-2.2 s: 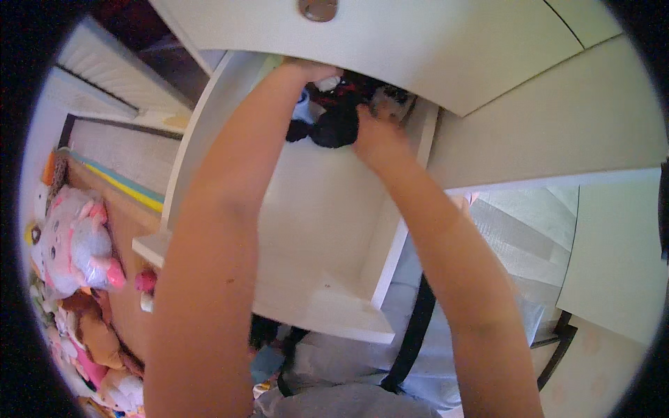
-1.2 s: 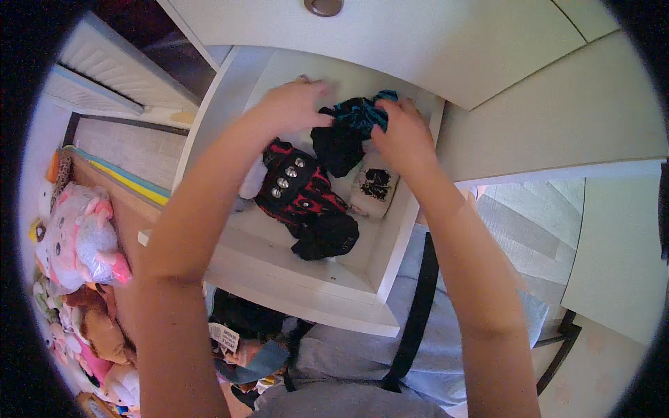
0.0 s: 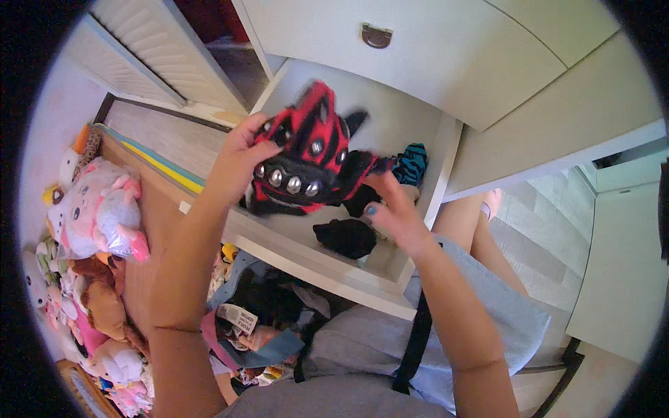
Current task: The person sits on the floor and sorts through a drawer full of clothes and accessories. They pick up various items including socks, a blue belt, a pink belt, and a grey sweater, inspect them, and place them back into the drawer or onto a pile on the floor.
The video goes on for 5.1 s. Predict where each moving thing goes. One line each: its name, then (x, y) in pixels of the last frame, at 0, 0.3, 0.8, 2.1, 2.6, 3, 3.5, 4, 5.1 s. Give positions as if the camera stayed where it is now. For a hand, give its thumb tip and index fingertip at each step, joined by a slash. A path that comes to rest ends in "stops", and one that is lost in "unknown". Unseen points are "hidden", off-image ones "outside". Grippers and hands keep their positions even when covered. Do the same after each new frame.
red and black studded gloves: (306, 157) (346, 183) (367, 210) (357, 90) stops
plain black sock bundle: (361, 199) hidden hidden (359, 196) (388, 187) (386, 200) (394, 239) (391, 250) (429, 114)
left hand: (287, 146)/(293, 130) (286, 155)/(297, 133) (326, 171)/(324, 164) (362, 176)/(360, 160) (353, 170)/(368, 152) (373, 207)/(363, 188) (381, 242)/(358, 234) (377, 213)/(360, 216) (397, 161)/(388, 146)
right hand: (362, 208)/(370, 169) (387, 209)/(387, 178) (390, 229)/(384, 201) (401, 214)/(395, 203) (390, 212)/(402, 177) (382, 231)/(414, 187) (395, 268)/(410, 228) (401, 272)/(399, 246) (448, 268)/(446, 258)

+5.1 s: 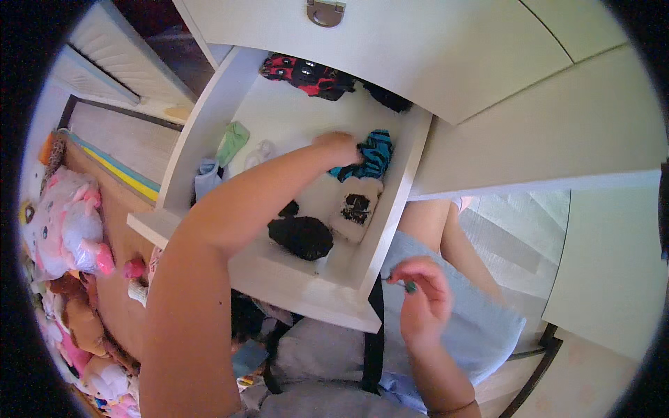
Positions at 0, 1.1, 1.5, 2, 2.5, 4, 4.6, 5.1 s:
blue and black striped garment: (369, 157) outside (423, 390) outside (339, 410) (386, 298) outside (500, 382)
left hand: (355, 152)/(345, 134) outside/(479, 322) (390, 410)/(419, 312) (372, 407)/(399, 379) (352, 377)/(360, 356) (496, 297)/(501, 282) outside (488, 382)/(527, 292)

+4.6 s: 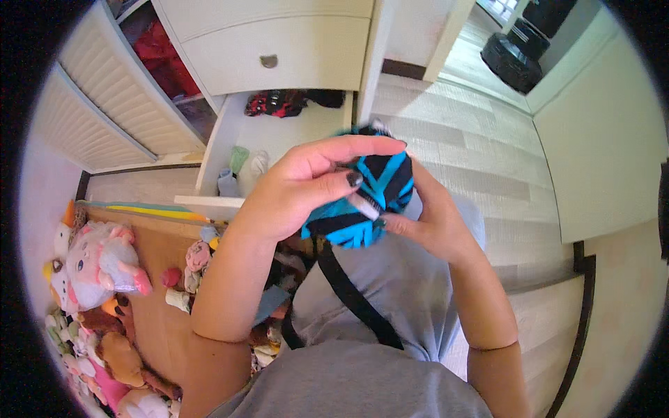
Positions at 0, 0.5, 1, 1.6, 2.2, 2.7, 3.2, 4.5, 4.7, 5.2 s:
blue and black striped garment: (366, 193) (386, 147) (421, 121) (415, 130) (397, 152) (358, 146) (270, 121) (316, 120) stops
beige socks with black print: hidden hidden hidden (323, 169) (323, 169) (323, 169) (323, 169) (323, 169) (326, 168) (301, 111)
left hand: (361, 182)/(386, 138) (353, 121)/(359, 94) (407, 124)/(412, 79) (398, 130)/(403, 107) (370, 143)/(380, 132) (316, 132)/(335, 131) (268, 127)/(272, 115) (313, 190)/(310, 172) (336, 180)/(318, 167) (309, 110)/(306, 116)
right hand: (394, 204)/(390, 173) (423, 106)/(406, 116) (428, 143)/(432, 113) (440, 127)/(424, 113) (436, 137)/(420, 130) (398, 136)/(398, 135) (388, 157)/(371, 150) (392, 166)/(375, 162) stops

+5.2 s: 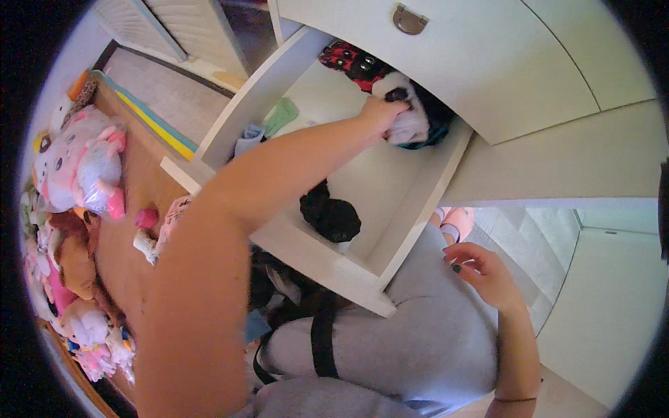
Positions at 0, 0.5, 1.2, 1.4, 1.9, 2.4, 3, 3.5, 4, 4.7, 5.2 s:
blue and black striped garment: (434, 134) (434, 134) (397, 171) (383, 169) (379, 183) (399, 238) (352, 119) (325, 46) (330, 53) stops
beige socks with black print: (402, 108) (424, 112) (422, 119) stops
white sock: (304, 142) (304, 142) (304, 142) (304, 142) (304, 142) (304, 142) (304, 142) (304, 142) (304, 142) (288, 131) hidden
light blue sock: (249, 141) (249, 141) (249, 141) (249, 141) (249, 141) (249, 141) (249, 141) (249, 141) (249, 141) (249, 141) (278, 128)
left hand: (409, 107)/(399, 108) (418, 107)/(393, 107) (419, 127)/(416, 134) (408, 134)/(395, 139) (402, 174)/(409, 166) (402, 186)/(410, 159) (342, 120)/(343, 116) (359, 51)/(356, 32) (307, 94)/(307, 80) (285, 136)/(280, 127) (281, 185)/(296, 152)
right hand: (463, 273)/(450, 257) (460, 272)/(449, 255) (459, 273)/(447, 255) (459, 272)/(449, 254) (441, 234)/(447, 200) (427, 232)/(418, 223) (428, 219)/(426, 190) (436, 231)/(428, 214) (425, 236)/(418, 222) (420, 241)/(411, 230) (421, 239)/(412, 230)

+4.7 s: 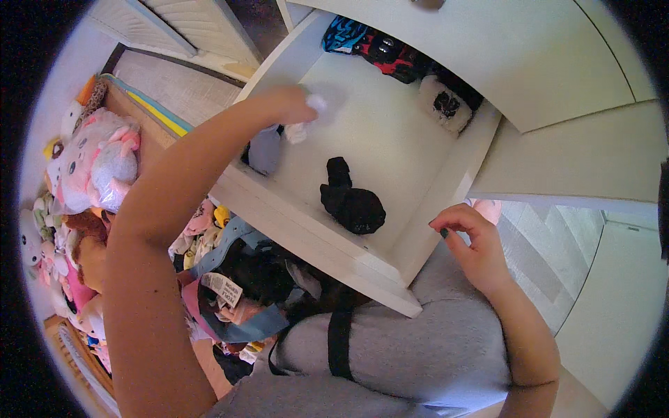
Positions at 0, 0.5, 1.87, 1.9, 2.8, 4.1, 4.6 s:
black sock bundle with small logo: (354, 209) (354, 209) (448, 223) (443, 222) (438, 137) (440, 150) (440, 150)
white sock: (304, 118) hidden (296, 165) stops
light blue sock: (264, 149) (291, 117) (279, 135) stops
blue belt with metal eyelets: (254, 325) (254, 325) (254, 325) (254, 325) hidden (324, 326) hidden
left hand: (300, 124)/(296, 115) (299, 175)/(314, 140) (380, 217)/(392, 181) (395, 228)/(406, 191) (431, 125)/(409, 97) (248, 401)/(252, 388) unknown
right hand: (447, 235)/(438, 224) (448, 234)/(438, 223) (470, 220)/(476, 184) (469, 220)/(474, 184) (446, 233)/(440, 212) (309, 385)/(266, 352) unknown

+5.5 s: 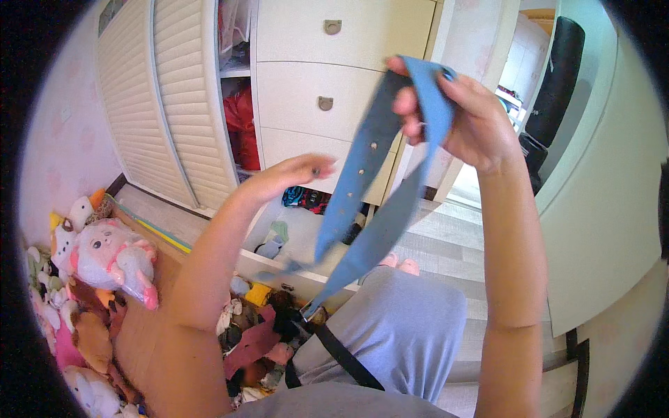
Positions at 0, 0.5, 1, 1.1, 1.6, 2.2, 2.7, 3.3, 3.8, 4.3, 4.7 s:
blue belt with metal eyelets: (392, 157) (382, 135) (402, 154) (412, 147) (438, 164) (399, 230) (414, 214) (428, 203) (416, 211) (403, 333) (411, 400)
left hand: (312, 172)/(334, 164) (390, 156)/(404, 141) (413, 196)/(434, 172) (423, 197)/(446, 169) (417, 220)/(433, 229) (411, 198)/(409, 195) (412, 229)/(424, 230) (414, 234)/(427, 228) (401, 228)/(440, 234) (360, 343)/(371, 355) (328, 344)/(321, 344)
right hand: (455, 79)/(400, 72) (431, 4)/(412, 12) outside outside (553, 6)/outside (415, 216)/(398, 206) (445, 167)/(419, 140) (451, 168)/(418, 144) (431, 170)/(417, 143) (470, 308)/(481, 280) (466, 403)/(465, 402)

